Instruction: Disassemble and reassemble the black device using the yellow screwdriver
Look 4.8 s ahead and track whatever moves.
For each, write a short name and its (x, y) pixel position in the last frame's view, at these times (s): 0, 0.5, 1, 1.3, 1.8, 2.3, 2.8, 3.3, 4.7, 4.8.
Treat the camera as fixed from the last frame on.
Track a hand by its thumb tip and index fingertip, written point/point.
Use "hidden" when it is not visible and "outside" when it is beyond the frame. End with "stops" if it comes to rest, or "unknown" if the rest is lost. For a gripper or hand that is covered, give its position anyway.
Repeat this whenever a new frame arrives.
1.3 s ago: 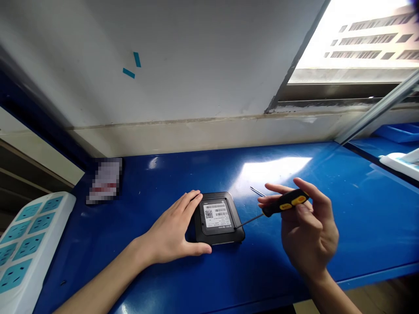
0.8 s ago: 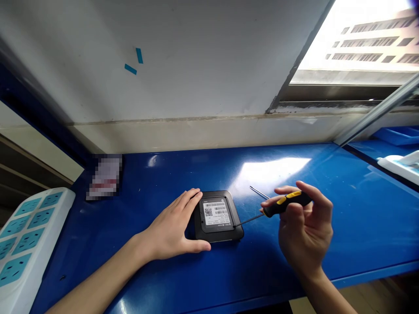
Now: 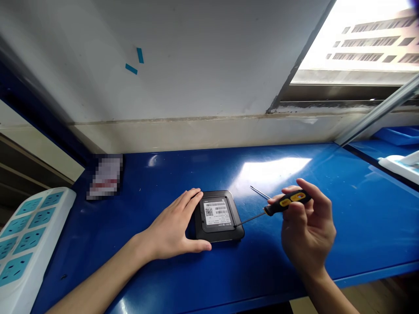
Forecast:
black and yellow screwdriver: (275, 208) (277, 205) (279, 206) (278, 207) (281, 216) (288, 221) (239, 204) (234, 201) stops
right hand: (291, 199)/(298, 180) (293, 193)/(301, 176) (297, 195)/(308, 178) (295, 198)/(305, 180) (301, 211)/(326, 196) (300, 221)/(332, 206) (253, 200)/(261, 180) (243, 195)/(248, 177) (253, 194)/(251, 174) (249, 195)/(249, 176)

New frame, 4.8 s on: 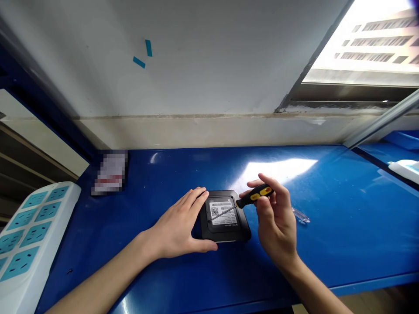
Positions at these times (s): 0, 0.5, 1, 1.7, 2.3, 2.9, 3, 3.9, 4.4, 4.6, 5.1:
black and yellow screwdriver: (245, 201) (266, 191) (258, 200) (261, 203) stops
clear blue-handled screwdriver: (299, 215) (299, 215) (299, 215) (290, 208) (309, 207) (299, 243) (297, 243) (296, 238) (296, 236) (285, 245) (296, 229)
black device cover with label and metal plate: hidden (224, 215) (224, 215) (223, 215) (223, 217) (222, 224) (221, 224) (220, 224) (220, 224) (220, 224) (217, 226)
black device body with green circuit board: hidden (225, 224) (224, 224) (224, 224) (223, 226) (222, 234) (222, 234) (221, 233) (221, 233) (221, 234) (217, 235)
right hand: (259, 196)/(260, 177) (282, 185)/(288, 171) (264, 205)/(270, 205) (294, 212)/(294, 203) (316, 211)/(308, 207) (308, 242)/(297, 237) (309, 243)/(297, 237) unknown

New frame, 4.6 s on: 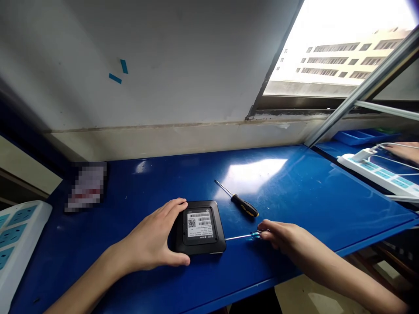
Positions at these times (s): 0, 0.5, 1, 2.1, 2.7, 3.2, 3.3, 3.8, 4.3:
clear blue-handled screwdriver: (255, 235) (258, 219) (255, 216) (241, 210) (250, 227) (266, 200) (262, 201) stops
right hand: (260, 230)/(267, 243) (268, 221)/(262, 220) (264, 218)/(260, 215) (245, 207)/(249, 215) (256, 225)/(258, 235) (269, 208)/(273, 209) (265, 204)/(270, 205) (206, 200)/(210, 200) (199, 193)/(209, 198)

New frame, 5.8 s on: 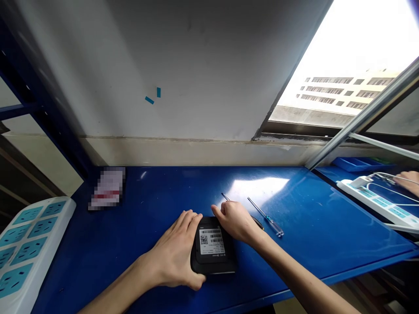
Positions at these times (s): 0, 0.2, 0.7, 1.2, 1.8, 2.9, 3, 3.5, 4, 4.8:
black device cover with label and metal plate: (213, 244) (214, 243) (216, 245) (214, 245) (214, 245) (215, 247) (214, 248) (216, 248) (219, 248) (235, 237)
black device body with green circuit board: (213, 253) (214, 252) (216, 253) (214, 254) (214, 253) (215, 256) (214, 256) (215, 257) (194, 253) (134, 257)
left hand: (198, 282)/(203, 216) (204, 281)/(202, 216) (203, 276)/(202, 217) (201, 281)/(203, 217) (197, 279)/(202, 214) (200, 286)/(203, 215) (202, 290)/(204, 215) (207, 290)/(208, 215) (207, 289)/(204, 213) (118, 279)/(137, 216)
right hand: (214, 204)/(222, 220) (216, 207)/(224, 215) (214, 205)/(223, 224) (216, 228)/(218, 217) (232, 285)/(217, 219) (231, 288)/(219, 222) (232, 286)/(218, 221) (234, 284)/(220, 221) (238, 277)/(225, 219) (252, 263)/(240, 207)

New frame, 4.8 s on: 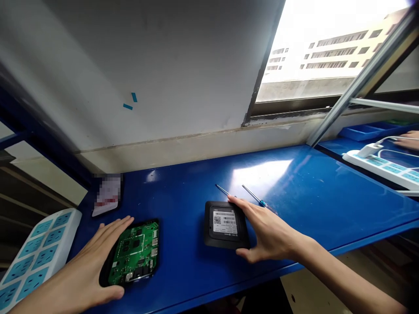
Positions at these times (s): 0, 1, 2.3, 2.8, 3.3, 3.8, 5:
black device cover with label and metal plate: (225, 224) (228, 226) (210, 192) (204, 208) (206, 212) (234, 265) (200, 270)
left hand: (123, 273)/(133, 217) (223, 257)/(234, 212) (220, 222)/(211, 168) (198, 227)/(193, 176) (195, 241)/(195, 187) (223, 309)/(207, 241) (186, 311)/(179, 252)
right hand: (244, 247)/(228, 196) (233, 248)/(223, 197) (202, 236)/(212, 178) (212, 238)/(214, 181) (222, 243)/(214, 182) (269, 283)/(228, 221) (226, 302)/(202, 225)

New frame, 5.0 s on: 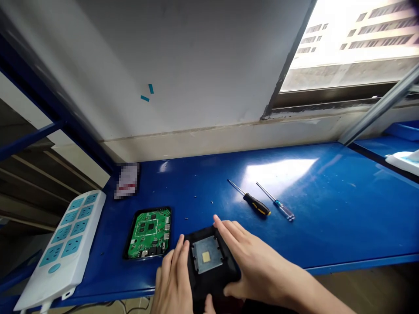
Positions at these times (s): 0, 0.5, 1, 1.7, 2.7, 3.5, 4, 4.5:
black and yellow screwdriver: (250, 199) (250, 199) (250, 199) (252, 199) (240, 195) (237, 196) stops
black device cover with label and metal plate: (208, 260) (199, 223) (216, 244) (225, 243) (226, 233) stops
left hand: (193, 293)/(189, 240) (187, 262)/(180, 229) unknown
right hand: (232, 293)/(212, 218) (205, 249)/(213, 198) (240, 272)/(224, 208) (258, 207)/(261, 203) (248, 196)/(254, 179) (244, 207)/(251, 188) (245, 197)/(246, 183) (234, 204)/(244, 185)

